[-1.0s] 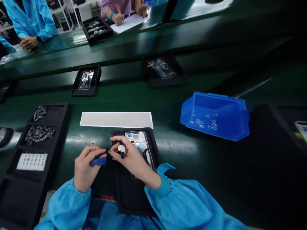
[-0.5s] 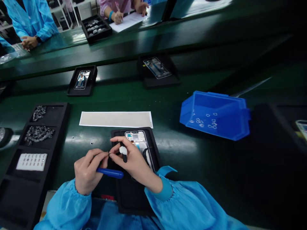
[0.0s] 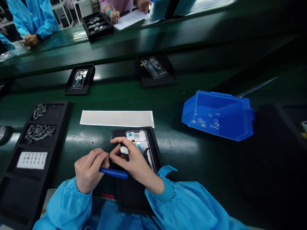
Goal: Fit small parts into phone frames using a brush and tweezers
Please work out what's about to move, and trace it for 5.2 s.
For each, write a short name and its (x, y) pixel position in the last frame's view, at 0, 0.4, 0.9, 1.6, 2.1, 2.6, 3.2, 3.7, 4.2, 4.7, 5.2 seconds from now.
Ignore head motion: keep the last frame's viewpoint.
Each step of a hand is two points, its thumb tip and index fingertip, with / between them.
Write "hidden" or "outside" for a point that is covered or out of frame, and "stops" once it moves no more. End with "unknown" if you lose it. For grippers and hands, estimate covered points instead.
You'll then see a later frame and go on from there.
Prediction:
blue pen-shaped brush: (113, 173) (108, 172) (113, 178) (99, 166) (91, 154) (77, 144) (80, 142) (90, 165) (162, 102) (195, 104) (191, 104)
black tweezers with white tape: (125, 151) (125, 150) (126, 152) (123, 153) (123, 155) (130, 151) (155, 148) (172, 153) (224, 164) (215, 137) (217, 136)
tiny dark phone component: (109, 155) (109, 154) (108, 156) (107, 159) (106, 159) (112, 155) (136, 151) (149, 154) (189, 149) (200, 130) (200, 129)
left hand: (104, 154)/(108, 155) (104, 155)/(107, 155) (104, 159)/(108, 158) (102, 158)/(105, 162) (102, 157)/(104, 160) (94, 147)/(93, 149) (96, 145)/(95, 148) (98, 148)/(100, 149) (167, 111)/(169, 112) (187, 102)/(193, 102) (184, 103)/(194, 102)
right hand: (111, 155)/(110, 143) (110, 155)/(111, 143) (110, 157)/(110, 146) (108, 159)/(108, 147) (108, 160)/(108, 147) (114, 153)/(115, 143) (138, 148)/(138, 140) (154, 151)/(152, 141) (194, 150)/(209, 143) (200, 133)/(204, 124) (200, 132)/(207, 122)

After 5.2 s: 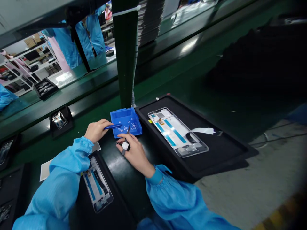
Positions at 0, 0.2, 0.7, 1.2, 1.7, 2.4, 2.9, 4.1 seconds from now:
blue pen-shaped brush: (112, 127) (110, 126) (45, 133) (40, 138) outside (67, 196) (70, 194) (62, 224)
black tweezers with white tape: (126, 143) (126, 143) (126, 151) (126, 152) (128, 151) (100, 189) (98, 197) (97, 183)
black tray with phone frame: (61, 121) (61, 121) (56, 124) (58, 127) (103, 196) (87, 208) stops
tiny dark phone component: (117, 143) (116, 144) (114, 148) (114, 150) (115, 149) (83, 193) (83, 197) (90, 196)
left hand: (108, 127)/(113, 124) (107, 127)/(111, 123) (51, 134)/(47, 134) (51, 137)/(50, 138) outside (80, 195)/(89, 191) (84, 195)/(90, 200) (82, 202)/(83, 197)
right hand: (119, 144)/(116, 137) (119, 144)/(116, 137) (116, 149)/(116, 142) (115, 150)/(117, 143) (116, 150)/(119, 143) (88, 191)/(85, 181) (89, 198)/(81, 192) (88, 195)/(91, 180)

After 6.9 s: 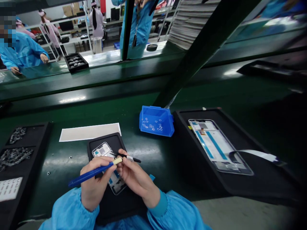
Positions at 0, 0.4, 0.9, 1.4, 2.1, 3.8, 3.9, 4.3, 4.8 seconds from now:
blue pen-shaped brush: (94, 172) (90, 161) (91, 155) (91, 157) (76, 154) hidden (81, 144) (91, 144) (96, 146)
black tweezers with white tape: (129, 158) (133, 157) (132, 156) (133, 163) (153, 137) (111, 151) (114, 151) (118, 150) (117, 150)
tiny dark phone component: (122, 159) (120, 160) (118, 164) (117, 162) (103, 155) hidden (105, 150) (108, 149) (111, 148)
left hand: (113, 165)/(109, 164) (106, 159)/(100, 158) (104, 157)/(96, 153) (102, 156)/(94, 154) (90, 152)/(84, 152) unknown
right hand: (123, 158)/(119, 151) (121, 158)/(123, 149) (118, 162)/(121, 149) (117, 163)/(122, 152) (149, 135)/(144, 128) (113, 147)/(106, 143) (114, 147)/(108, 143) stops

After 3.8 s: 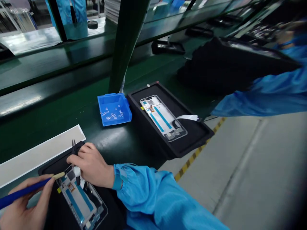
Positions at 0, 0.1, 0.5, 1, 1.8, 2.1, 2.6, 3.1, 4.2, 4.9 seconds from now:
blue pen-shaped brush: hidden (23, 191) (40, 181) (49, 180) (51, 181) (54, 185) (51, 194) (75, 183) (80, 194) (81, 195)
black tweezers with white tape: (77, 168) (80, 167) (85, 164) (84, 164) (84, 164) (84, 164) (84, 164) (84, 164) (90, 158) (89, 161)
tiny dark phone component: hidden (68, 172) (71, 171) (74, 167) (74, 167) (75, 166) hidden hidden hidden hidden
right hand: (79, 162)/(68, 161) (79, 162)/(70, 161) (81, 163)/(73, 164) (82, 163)/(72, 162) (83, 162)/(72, 163) (84, 162)/(72, 162) (84, 162)/(72, 164) (82, 165)/(72, 164) (76, 165)/(79, 165) (76, 168)/(79, 169)

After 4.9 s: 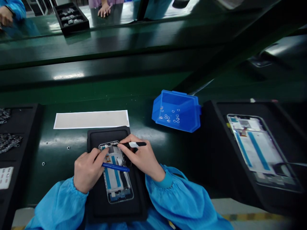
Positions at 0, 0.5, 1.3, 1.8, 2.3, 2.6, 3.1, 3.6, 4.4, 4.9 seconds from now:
blue pen-shaped brush: (114, 167) (114, 166) (114, 161) (90, 125) (68, 93) (56, 75) (56, 147) (69, 146) (112, 187) (52, 171)
black tweezers with white tape: (133, 144) (132, 146) (142, 145) (149, 144) (175, 146) (152, 136) (142, 147) (147, 153) (128, 155) (132, 150)
black tray with phone frame: (117, 176) (117, 176) (117, 176) (103, 140) (89, 103) (80, 79) (60, 72) stops
tiny dark phone component: (69, 148) (69, 148) (69, 148) (69, 148) (69, 148) (69, 148) (69, 148) (72, 149) (106, 159) (113, 152)
right hand: (119, 143)/(120, 146) (119, 143)/(120, 147) (126, 140)/(127, 144) (133, 138)/(132, 138) (164, 131)/(151, 123) (149, 126)/(141, 117) (133, 138)/(128, 131) (133, 143)/(130, 134) (108, 160)/(110, 145) (117, 152)/(117, 135)

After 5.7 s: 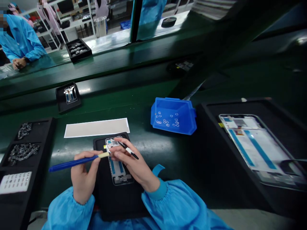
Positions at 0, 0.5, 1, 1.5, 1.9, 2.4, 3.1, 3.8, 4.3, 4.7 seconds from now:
blue pen-shaped brush: (79, 162) (82, 166) (82, 156) (90, 139) (97, 134) (99, 144) (105, 148) (109, 151) (106, 151) (109, 153)
black tweezers with white tape: (128, 150) (127, 155) (126, 155) (180, 122) (129, 145) (127, 153) stops
tiny dark phone component: (110, 154) (110, 153) (112, 155) (113, 144) (117, 138) (118, 146) (121, 148) stops
left hand: (98, 158)/(93, 157) (100, 158)/(97, 157) (99, 153)/(93, 152) (103, 141)/(97, 138) (110, 138)/(106, 133) (111, 146)/(109, 142) (116, 149)/(117, 147) (118, 150)/(119, 148) stops
right hand: (114, 153)/(113, 141) (111, 153)/(113, 142) (114, 154)/(114, 142) (173, 121)/(170, 110) (126, 140)/(121, 135) (127, 151)/(118, 142) (126, 150)/(119, 142) (129, 151)/(118, 142) stops

